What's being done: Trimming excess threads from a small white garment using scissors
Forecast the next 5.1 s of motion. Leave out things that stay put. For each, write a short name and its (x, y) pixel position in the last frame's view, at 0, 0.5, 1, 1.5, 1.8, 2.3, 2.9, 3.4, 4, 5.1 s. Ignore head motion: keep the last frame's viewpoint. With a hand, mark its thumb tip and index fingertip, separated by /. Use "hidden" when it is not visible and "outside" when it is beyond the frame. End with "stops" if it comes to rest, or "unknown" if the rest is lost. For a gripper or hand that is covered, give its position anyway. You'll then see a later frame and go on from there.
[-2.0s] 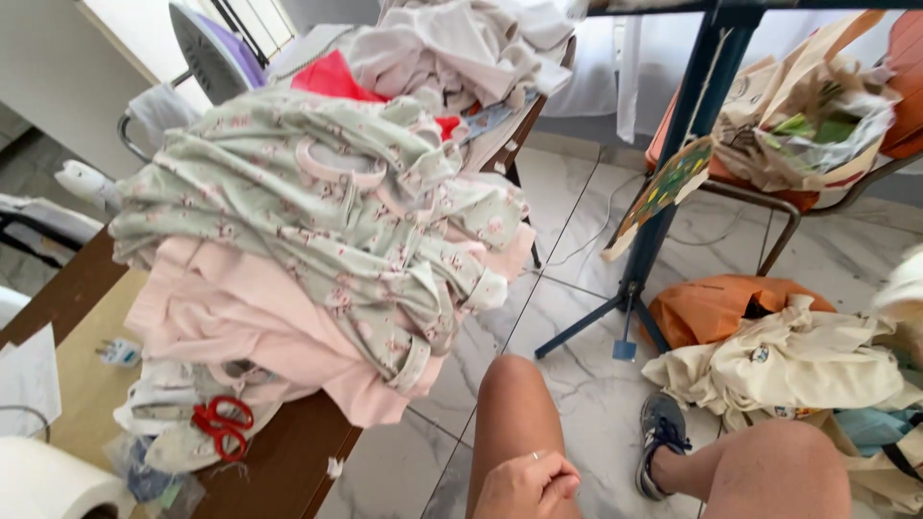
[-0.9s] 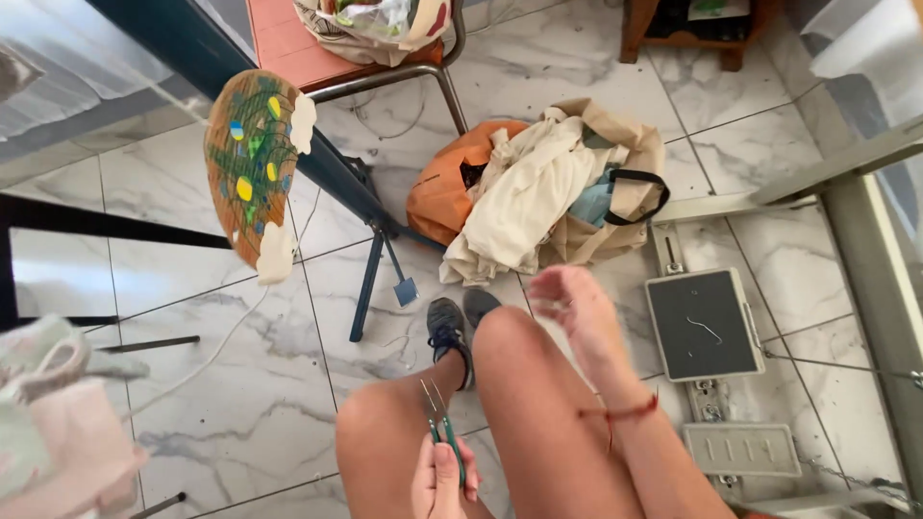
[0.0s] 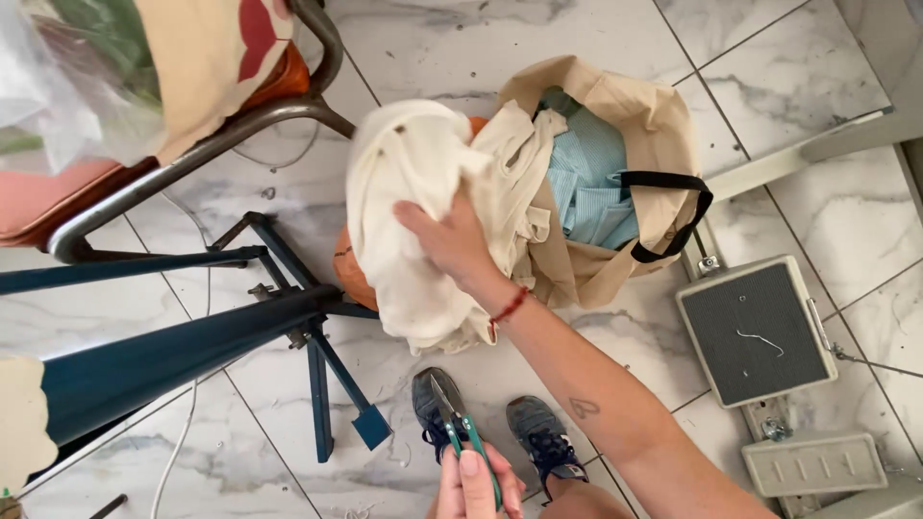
green thread snips: (461, 430) (502, 423) (502, 423) (502, 439) (502, 440) (517, 438) (517, 447) (517, 456) (517, 448) outside
cream cloth: (425, 216) (469, 220) stops
beige tote bag with black handles: (609, 185) (592, 179) (593, 332) (611, 316) (603, 329) stops
light blue striped cloth: (588, 180) (588, 180) (588, 180) (588, 180) (605, 328) (601, 320) (606, 335) (604, 351) (609, 381) (617, 414)
stack of small white garments: hidden hidden hidden hidden (601, 273) (601, 273) (601, 273) (601, 298) (625, 369) (810, 431)
left hand: (466, 448)/(505, 469) (513, 450)/(547, 473) (509, 456)/(546, 477) (513, 472)/(546, 492) (515, 465)/(548, 488) (534, 464)/(562, 485) (533, 465)/(566, 490) (531, 474)/(560, 500) (530, 483)/(563, 507) outside
right hand: (397, 207)/(407, 178) (554, 289)/(567, 269) (578, 376)/(584, 377) (607, 293)/(626, 267) (596, 319)/(600, 322) (603, 297)/(619, 287) (610, 254)/(615, 253) (633, 331)/(605, 316) (638, 402)/(621, 390) (786, 452)/(841, 440)

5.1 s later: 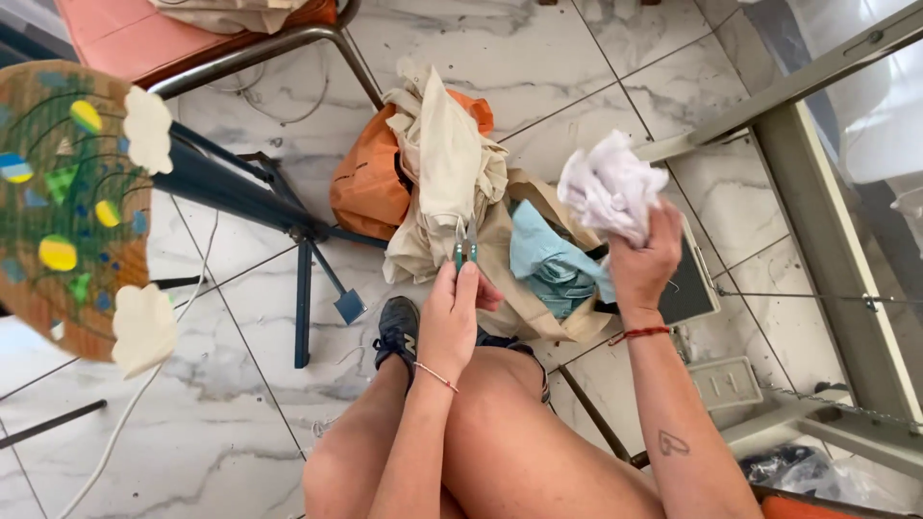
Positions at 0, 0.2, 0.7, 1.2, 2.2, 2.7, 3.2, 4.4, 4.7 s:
green thread snips: (466, 251) (471, 280) outside outside outside stops
stack of small white garments: (611, 187) (620, 215) outside outside stops
left hand: (472, 264)/(491, 292) (481, 297)/(500, 307) outside outside outside unknown
right hand: (609, 219)/(631, 199) (635, 234)/(663, 208) outside outside outside outside outside outside outside

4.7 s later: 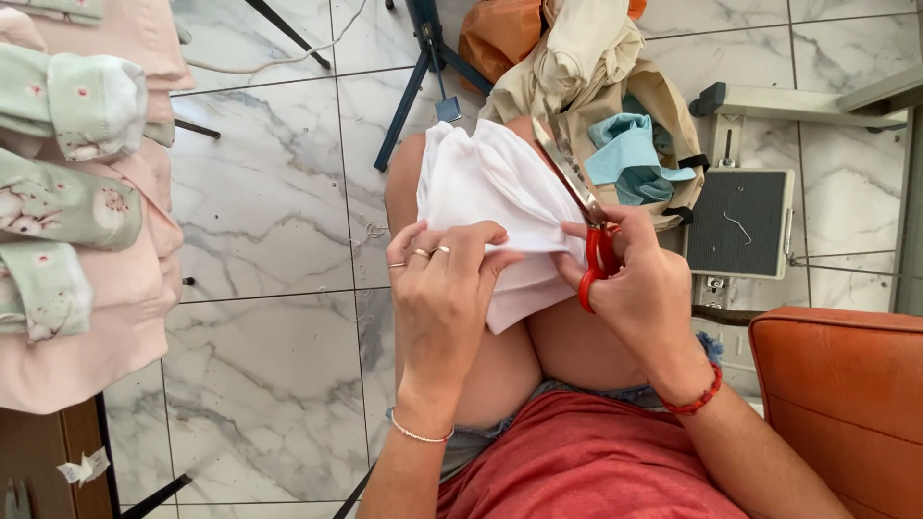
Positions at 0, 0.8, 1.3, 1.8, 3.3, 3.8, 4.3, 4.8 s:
red-handled scissors: (591, 223) (631, 202) (673, 274) (635, 316) (632, 308) stops
small white cuffed garment: (522, 238) (535, 314) (525, 232) (524, 231) (536, 232) (538, 231) (559, 240) (566, 238)
left hand: (518, 254)/(496, 236) (430, 306)/(485, 276) (557, 270)/(540, 231) (568, 276)/(562, 240) (577, 275)/(555, 235) (576, 271)/(545, 223) (594, 279)/(544, 219) (593, 276)/(549, 223)
right hand: (564, 260)/(600, 221) (619, 232)/(611, 219) (634, 339)/(651, 281) (602, 369)/(642, 317) (616, 351)/(644, 312) (609, 349)/(636, 314) (598, 357)/(638, 308) (600, 361)/(639, 308)

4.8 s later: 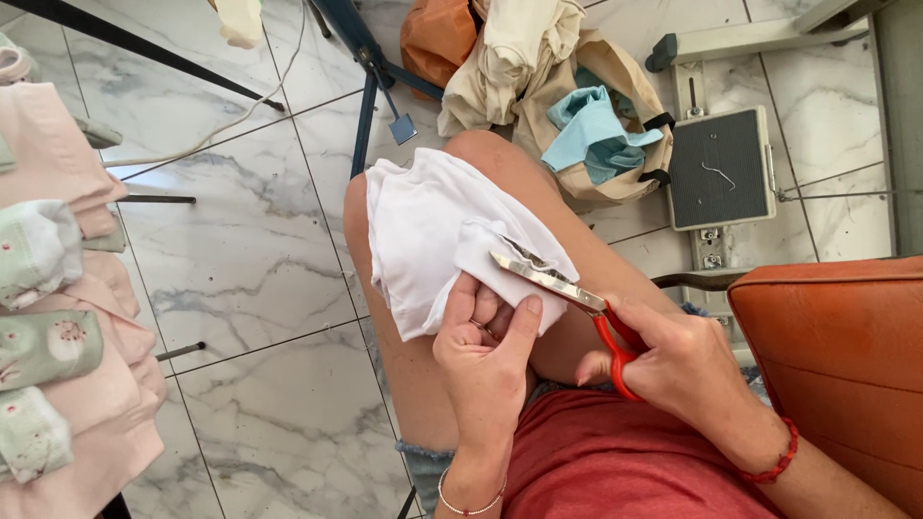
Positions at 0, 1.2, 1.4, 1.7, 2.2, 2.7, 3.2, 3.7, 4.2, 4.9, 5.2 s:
red-handled scissors: (594, 306) (592, 301) (590, 299) (592, 303) (590, 295) (586, 299) (584, 298) (577, 295) (591, 299) (583, 281) (581, 284)
small white cuffed garment: (505, 267) (502, 267) (496, 258) (485, 258) (491, 259) (485, 256) (491, 253) (495, 256) (486, 257) (494, 254) (494, 247)
left hand: (535, 302)/(489, 253) (516, 293)/(473, 250) (528, 298)/(454, 241) (517, 295)/(423, 241) (522, 292)/(449, 244) (497, 283)/(445, 244) (516, 279)/(463, 239) (515, 278)/(477, 241) (519, 287)/(464, 242) (550, 292)/(455, 232) (529, 283)/(453, 229)
right hand: (575, 370)/(602, 310) (572, 357)/(594, 304) (563, 368)/(599, 300) (561, 366)/(602, 306) (582, 338)/(598, 299) (561, 364)/(601, 303) (560, 364)/(590, 305) (556, 379)/(595, 297) (572, 353)/(600, 313) (556, 353)/(599, 280) (557, 355)/(597, 284)

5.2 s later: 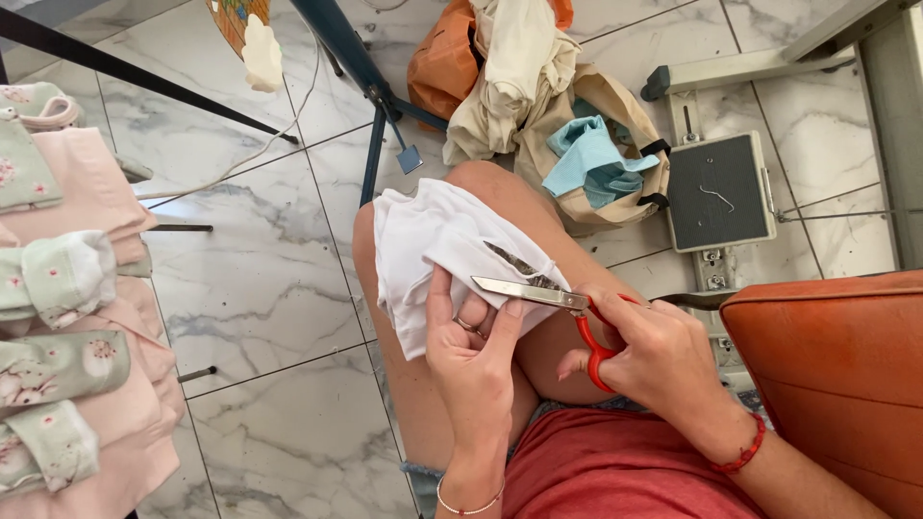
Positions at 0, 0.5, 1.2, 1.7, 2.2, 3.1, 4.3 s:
red-handled scissors: (574, 303) (579, 308) (579, 307) (579, 312) (581, 309) (584, 310) (601, 299)
small white cuffed garment: (487, 268) (489, 270) (493, 274) (491, 273) (493, 272) (502, 277) (511, 277)
left hand: (520, 301)/(451, 252) (511, 298)/(459, 256) (521, 304)/(468, 258) (520, 307)/(457, 260) (518, 301)/(471, 256) (517, 300)/(488, 272) (536, 312)/(477, 268)
right hand: (553, 372)/(589, 302) (575, 355)/(586, 314) (568, 366)/(589, 322) (564, 370)/(591, 318) (579, 355)/(590, 318) (591, 347)/(596, 325) (612, 334)/(603, 312)

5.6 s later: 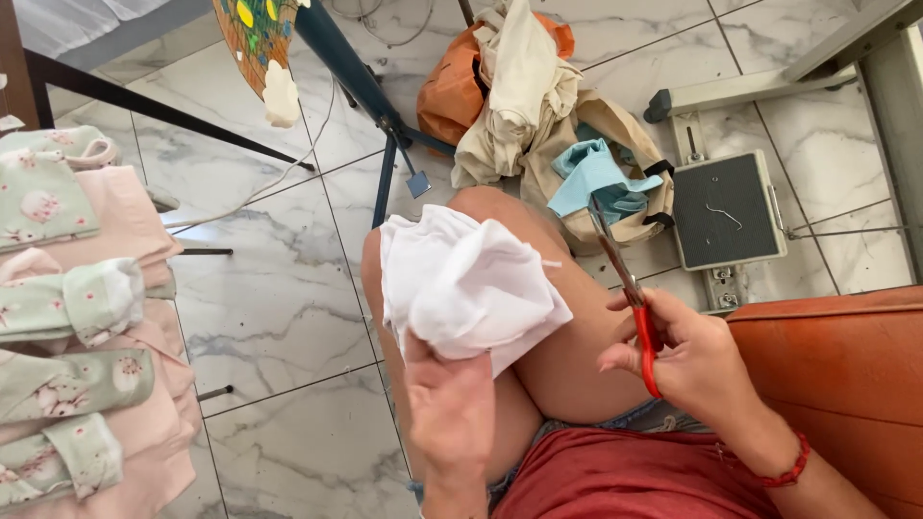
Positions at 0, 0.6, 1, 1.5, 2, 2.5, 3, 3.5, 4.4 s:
red-handled scissors: (633, 296) (566, 440) (566, 440) (566, 440) (566, 440) (566, 440) (566, 440) (566, 440) hidden
small white cuffed garment: (476, 296) (484, 316) (507, 342) (527, 336) (528, 335) (534, 342) (516, 361) (515, 399) (563, 446)
left hand: (472, 363)/(436, 300) (435, 335)/(445, 331) (465, 334)/(474, 331) (530, 359)/(546, 346) (547, 367)/(561, 354) (549, 371)/(561, 348) (458, 375)/(465, 340) (487, 414)/(495, 350) (468, 404)/(543, 373)
right hand: (600, 368)/(613, 315) (583, 415)/(548, 406) (610, 259)/(592, 289) (548, 348)/(538, 334) (562, 363)/(551, 324) (618, 286)/(618, 296) (587, 330)/(551, 319) (574, 379)/(542, 343) (641, 448)/(520, 373)

